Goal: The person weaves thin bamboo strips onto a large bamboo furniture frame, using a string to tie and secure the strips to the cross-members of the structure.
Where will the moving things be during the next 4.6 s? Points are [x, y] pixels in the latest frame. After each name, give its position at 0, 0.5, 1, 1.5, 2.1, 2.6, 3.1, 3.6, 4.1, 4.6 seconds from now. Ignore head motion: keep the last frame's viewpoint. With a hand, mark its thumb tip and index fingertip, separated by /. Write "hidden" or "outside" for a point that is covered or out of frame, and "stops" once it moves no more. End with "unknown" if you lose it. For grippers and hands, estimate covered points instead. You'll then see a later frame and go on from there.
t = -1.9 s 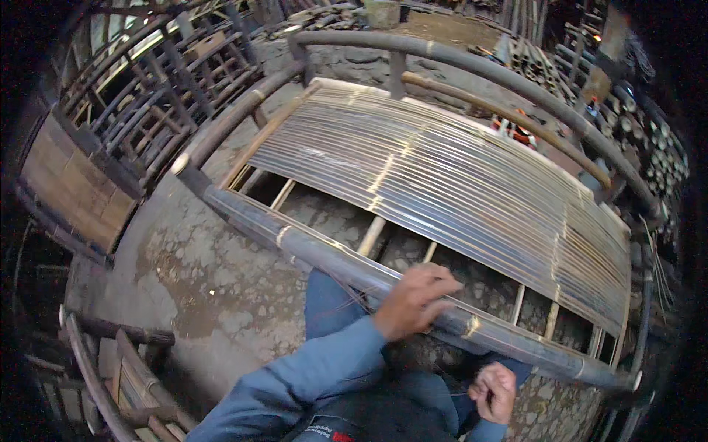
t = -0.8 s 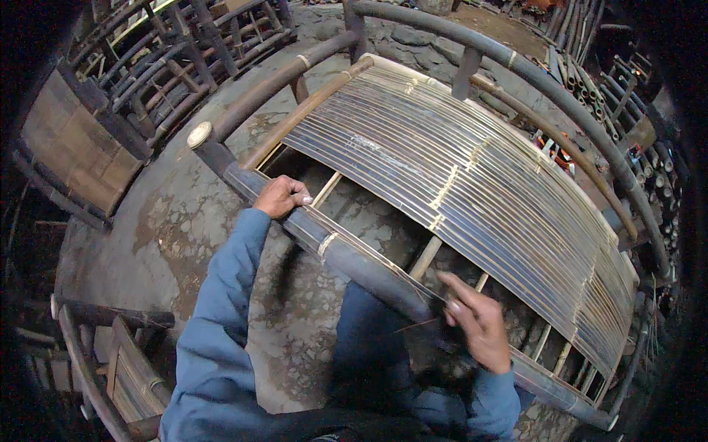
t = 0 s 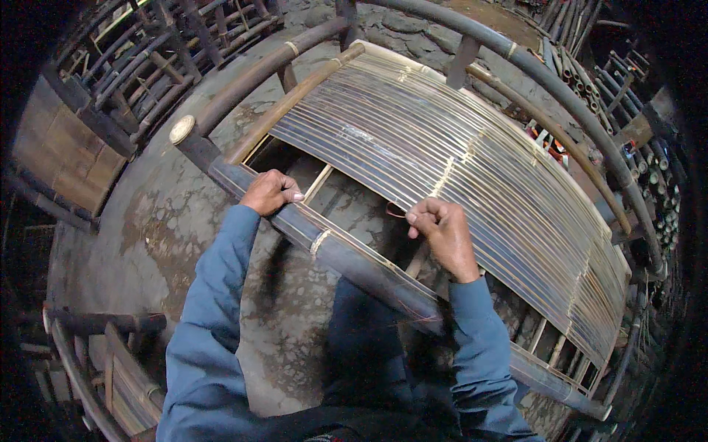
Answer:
thin reddish-brown string: [398, 214] [326, 208] [336, 188] [336, 205] [433, 279] [390, 333] [389, 319] [362, 294] [336, 315] [520, 372]
left hand: [301, 197]/[294, 195] [308, 196]/[317, 185] [276, 151]/[280, 151] [330, 202]/[325, 203] [372, 231]/[370, 187] [310, 319]/[307, 320] [228, 387]/[220, 381] [298, 241]/[302, 242] [206, 344]/[187, 339] [378, 330]/[364, 332]
right hand: [412, 216]/[412, 220] [339, 200]/[339, 204] [417, 173]/[414, 183] [364, 209]/[357, 172] [599, 320]/[586, 325] [623, 312]/[626, 292] [615, 274]/[607, 241] [473, 285]/[442, 274] [461, 311]/[448, 309] [625, 379]/[626, 365]

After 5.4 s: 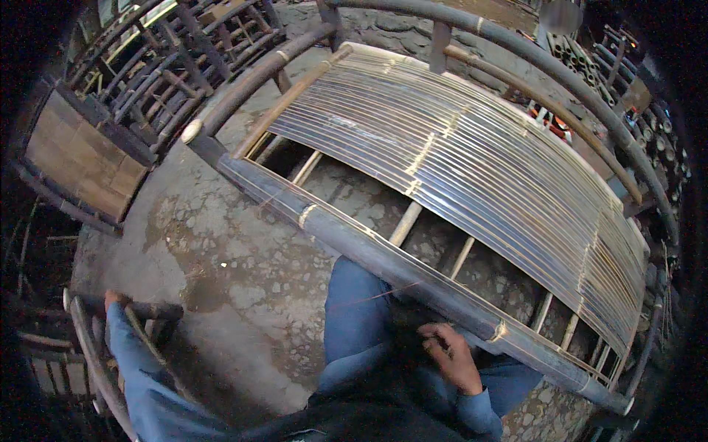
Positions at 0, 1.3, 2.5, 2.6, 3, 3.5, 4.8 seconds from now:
thin reddish-brown string: [365, 298] [468, 328] [452, 270] [478, 284] [494, 284] [472, 355] [311, 291]
left hand: [123, 287]/[114, 288] [259, 247]/[251, 230] [445, 253]/[446, 252] [458, 262]/[457, 261] [456, 256]/[458, 251] [406, 350]/[389, 364] [97, 291]/[99, 299]
right hand: [425, 347]/[424, 328] [478, 356]/[472, 350] [468, 267]/[467, 273] [489, 267]/[477, 262] [552, 319]/[533, 330] [598, 365]/[607, 327] [443, 365]/[432, 357]

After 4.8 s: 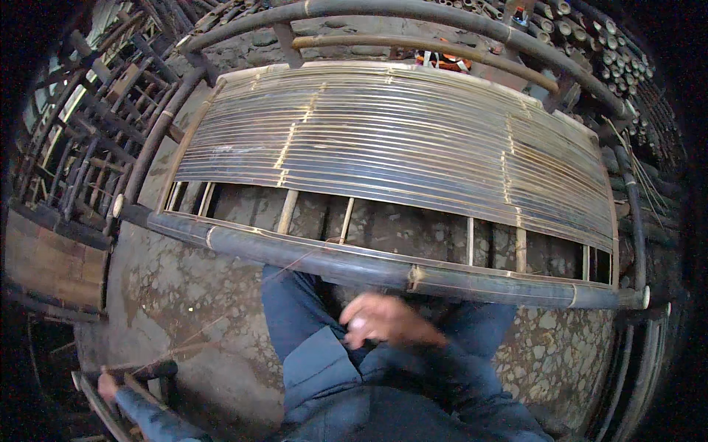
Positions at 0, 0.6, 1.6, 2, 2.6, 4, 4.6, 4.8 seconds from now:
thin reddish-brown string: [249, 301] [327, 305] [468, 314] [317, 307] [366, 286] [361, 291] [290, 288] [274, 266]
left hand: [98, 364]/[102, 371] [150, 258]/[152, 260] [278, 201]/[268, 196] [243, 205]/[240, 211] [216, 368]/[208, 364] [328, 241]/[323, 238] [272, 312]/[283, 317] [175, 327]/[169, 319]
right hand: [356, 327]/[347, 323] [493, 390]/[489, 390] outside [470, 398]/[470, 396] [357, 305]/[352, 301] [379, 397]/[381, 396] [440, 345]/[449, 332] [467, 321]/[481, 315]

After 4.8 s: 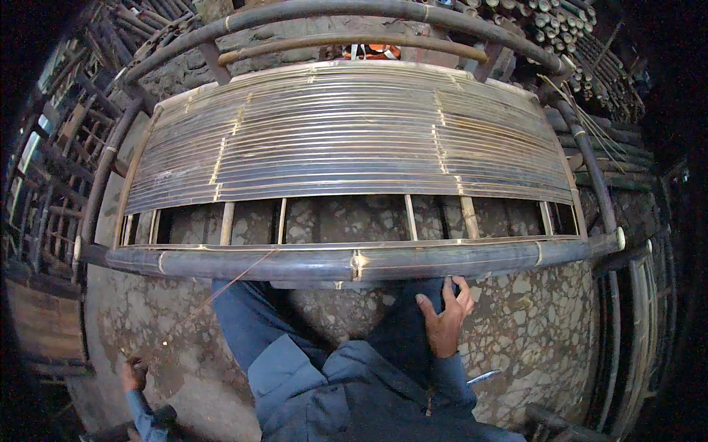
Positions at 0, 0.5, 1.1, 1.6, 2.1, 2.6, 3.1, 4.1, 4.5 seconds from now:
thin reddish-brown string: [227, 287] [455, 273] [427, 263] [412, 233] [416, 239] [489, 279] [494, 271] [533, 356] [505, 353]
left hand: [148, 368]/[140, 360] [397, 238]/[395, 226] [398, 230]/[397, 229] [401, 232]/[399, 226] [416, 231]/[415, 232] [416, 228]/[409, 229] [458, 271]/[457, 266] [496, 354]/[518, 332] [469, 331]/[486, 314]
right hand: [425, 299]/[439, 291] [513, 315]/[505, 319] [461, 246]/[454, 232] [414, 231]/[411, 229] [430, 244]/[423, 237] [560, 315]/[554, 320] [616, 217]/[587, 154] [645, 379]/[647, 366] outside

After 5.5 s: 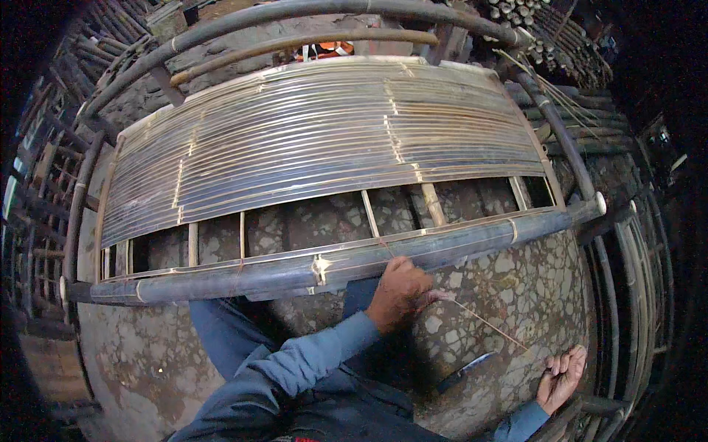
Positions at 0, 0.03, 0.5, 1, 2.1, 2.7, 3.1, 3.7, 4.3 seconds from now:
thin reddish-brown string: [487, 323] [486, 323] [480, 317] [462, 271] [555, 226] [510, 208] [510, 209] [526, 205] [554, 234]
left hand: [439, 292]/[429, 284] [439, 294]/[426, 290] [443, 284]/[442, 263] [433, 245]/[428, 219] [521, 230]/[516, 216] [504, 207]/[498, 200] [502, 205]/[499, 205] [525, 197]/[524, 201] [567, 266]/[565, 261]
right hand: [579, 352]/[576, 349] [576, 351]/[573, 349] [565, 348]/[559, 349] [500, 303]/[504, 301] [597, 224]/[590, 229] [518, 199]/[518, 196] [511, 207]/[512, 207] [530, 205]/[525, 205] [632, 226]/[619, 194]

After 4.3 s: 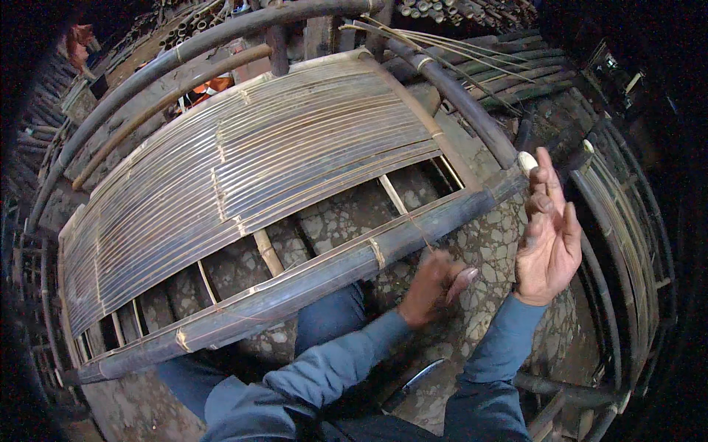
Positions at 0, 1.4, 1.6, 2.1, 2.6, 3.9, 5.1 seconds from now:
thin reddish-brown string: [431, 249] [432, 268] [433, 250] [424, 300] [416, 240] [448, 262] [423, 249]
long thin bamboo strip: [163, 280] [163, 280] [163, 280] [163, 280] [163, 280] [172, 302] [181, 314]
left hand: [472, 278]/[472, 269] [411, 391]/[419, 386] [390, 376]/[411, 365] [384, 257]/[389, 249] [375, 242]/[377, 233] [384, 222]/[368, 219] [373, 229]/[375, 228]
right hand: [568, 207]/[536, 156] [444, 261]/[467, 240] [452, 279]/[453, 271] [484, 361]/[492, 357] [479, 246]/[466, 251] [548, 274]/[539, 271] [456, 245]/[458, 224]

